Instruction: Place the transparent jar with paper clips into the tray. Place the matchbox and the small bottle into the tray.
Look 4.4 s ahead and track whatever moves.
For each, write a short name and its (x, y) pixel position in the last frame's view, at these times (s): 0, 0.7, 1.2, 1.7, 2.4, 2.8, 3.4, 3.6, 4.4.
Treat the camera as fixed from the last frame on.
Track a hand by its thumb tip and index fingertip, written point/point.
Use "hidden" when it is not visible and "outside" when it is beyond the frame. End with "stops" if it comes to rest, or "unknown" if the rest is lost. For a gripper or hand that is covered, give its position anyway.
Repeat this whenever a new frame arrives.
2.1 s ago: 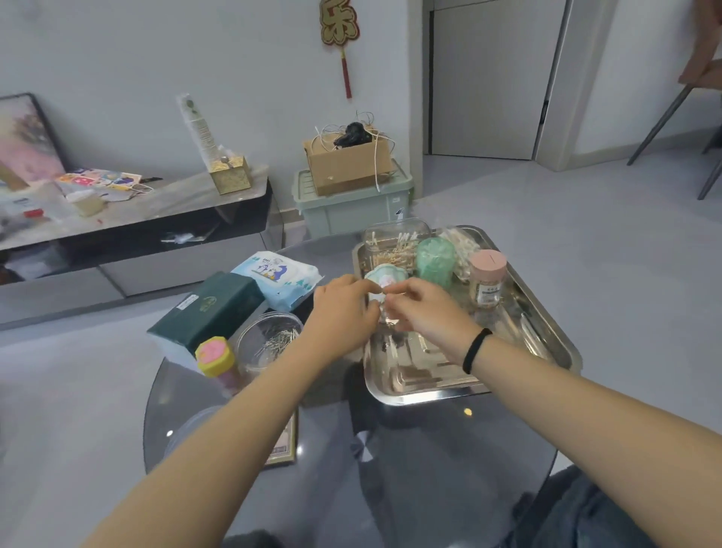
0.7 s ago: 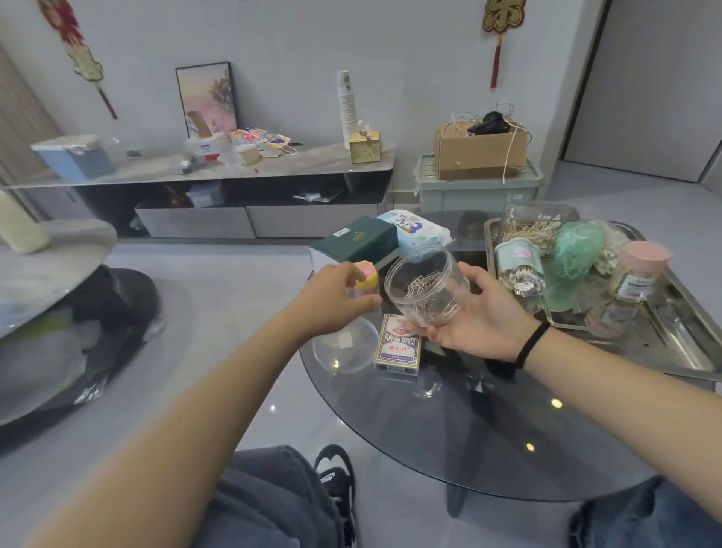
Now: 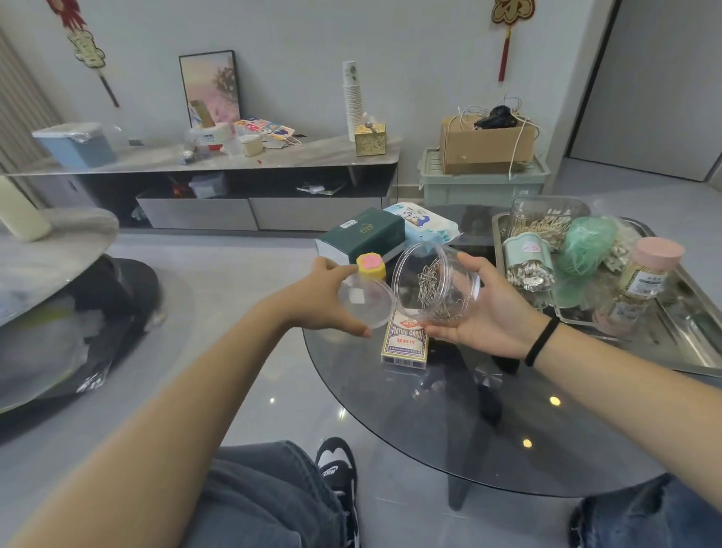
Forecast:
clear plastic jar with paper clips: (435, 284) (445, 281) (463, 279) (467, 275) (478, 273) (502, 278) (611, 283) (613, 284) (602, 279)
clear round jar lid: (364, 301) (423, 269) (435, 271) (441, 268) (451, 265) (475, 270) (608, 265) (613, 272) (606, 266)
left hand: (371, 332)/(359, 263) (452, 278)/(429, 230) (467, 282)/(447, 231) (472, 287)/(459, 228) (482, 284)/(475, 226) (508, 281)/(496, 219) (633, 293)/(592, 239) (629, 297)/(601, 251) (503, 244)/(502, 239)
right hand: (452, 260)/(419, 264) (457, 254)/(424, 249) (474, 242)/(441, 267) (478, 236)/(441, 263) (507, 226)/(457, 274) (515, 240)/(488, 263) (660, 255)/(634, 275) (652, 256)/(627, 278) (539, 239)/(544, 239)

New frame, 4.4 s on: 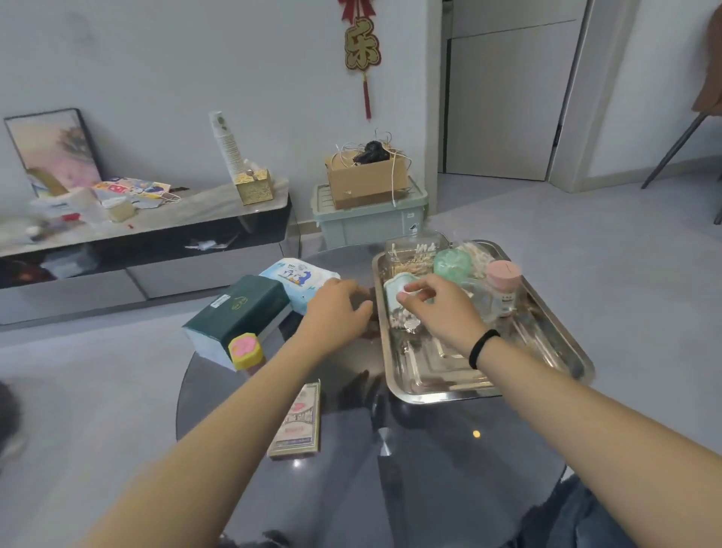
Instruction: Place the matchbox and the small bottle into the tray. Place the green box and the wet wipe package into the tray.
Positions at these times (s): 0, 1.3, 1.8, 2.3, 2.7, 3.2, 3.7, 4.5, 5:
small playing-card box (matchbox): (297, 420) (313, 372) (355, 351) (481, 344) (465, 354) (466, 358) (428, 369) stops
small bottle with yellow and pink cap: (248, 355) hidden (295, 349) (425, 336) (418, 340) (418, 333) (421, 330) (418, 325) (416, 322)
dark green tissue box: (237, 318) (237, 318) (237, 318) (237, 318) (237, 318) (237, 318) (237, 318) (222, 317) (251, 328)
left hand: (368, 301)/(369, 292) (250, 339)/(242, 324) (293, 325)/(293, 304) (434, 336)/(440, 309) (426, 341)/(436, 316) (423, 333)/(433, 305) (419, 325)/(433, 302) (284, 292)/(261, 272) (285, 315)/(273, 271)
right hand: (397, 291)/(404, 287) (317, 349)/(311, 358) (359, 322)/(359, 337) (491, 320)/(488, 335) (483, 337)/(476, 340) (488, 356)/(487, 336) (452, 374)/(467, 380) (330, 293)/(330, 279) (324, 289)/(326, 278)

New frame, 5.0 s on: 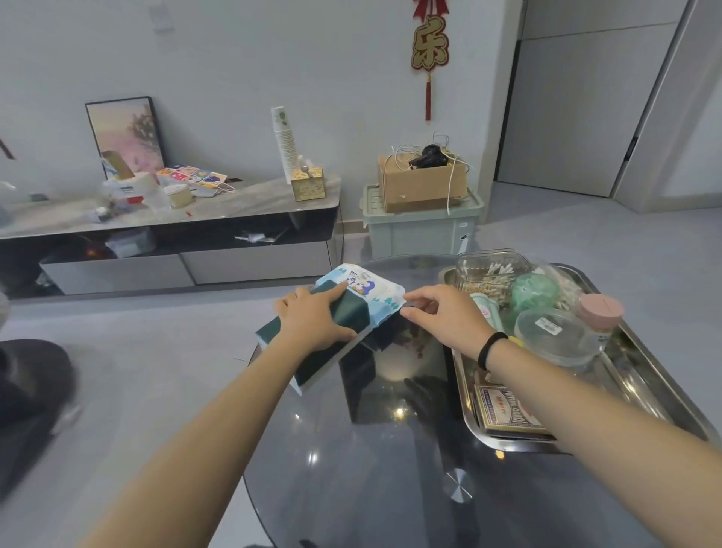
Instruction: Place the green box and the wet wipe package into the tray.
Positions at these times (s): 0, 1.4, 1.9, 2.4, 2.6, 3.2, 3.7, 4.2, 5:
dark green tissue box: (317, 336) (625, 403) (605, 401) stops
blue and white wet wipe package: (367, 289) (367, 289) (367, 289) (356, 289) (357, 289) (409, 289) (559, 292) (614, 345) (591, 349)
left hand: (356, 328)/(344, 279) (644, 417)/(633, 356) (545, 296)/(548, 276) (400, 277)/(392, 263) (412, 306)/(386, 275) (430, 304)/(441, 276) (522, 258)/(501, 231) (576, 316)/(530, 325) (553, 301)/(491, 322)
right hand: (402, 307)/(402, 294) (659, 372)/(654, 364) (576, 306)/(571, 281) (432, 269)/(429, 255) (423, 280)/(421, 269) (431, 265)/(416, 282) (574, 272)/(559, 276) (619, 302)/(608, 290) (646, 325)/(633, 359)

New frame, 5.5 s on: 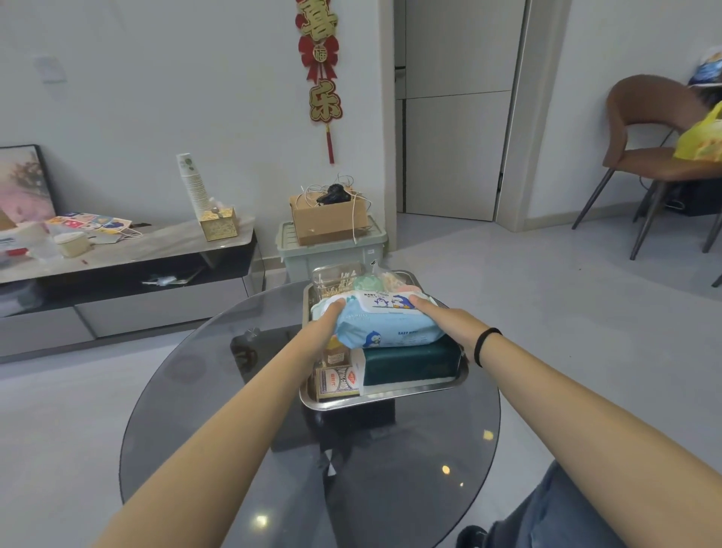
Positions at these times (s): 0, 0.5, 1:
blue and white wet wipe package: (381, 319) (371, 305) (305, 325)
stainless steel tray: (382, 346) (374, 332) (314, 349)
left hand: (344, 299)/(329, 319) (334, 288)/(324, 309) (266, 303)/(270, 335)
right hand: (410, 295)/(412, 315) (399, 283)/(403, 305) (330, 298)/(347, 321)

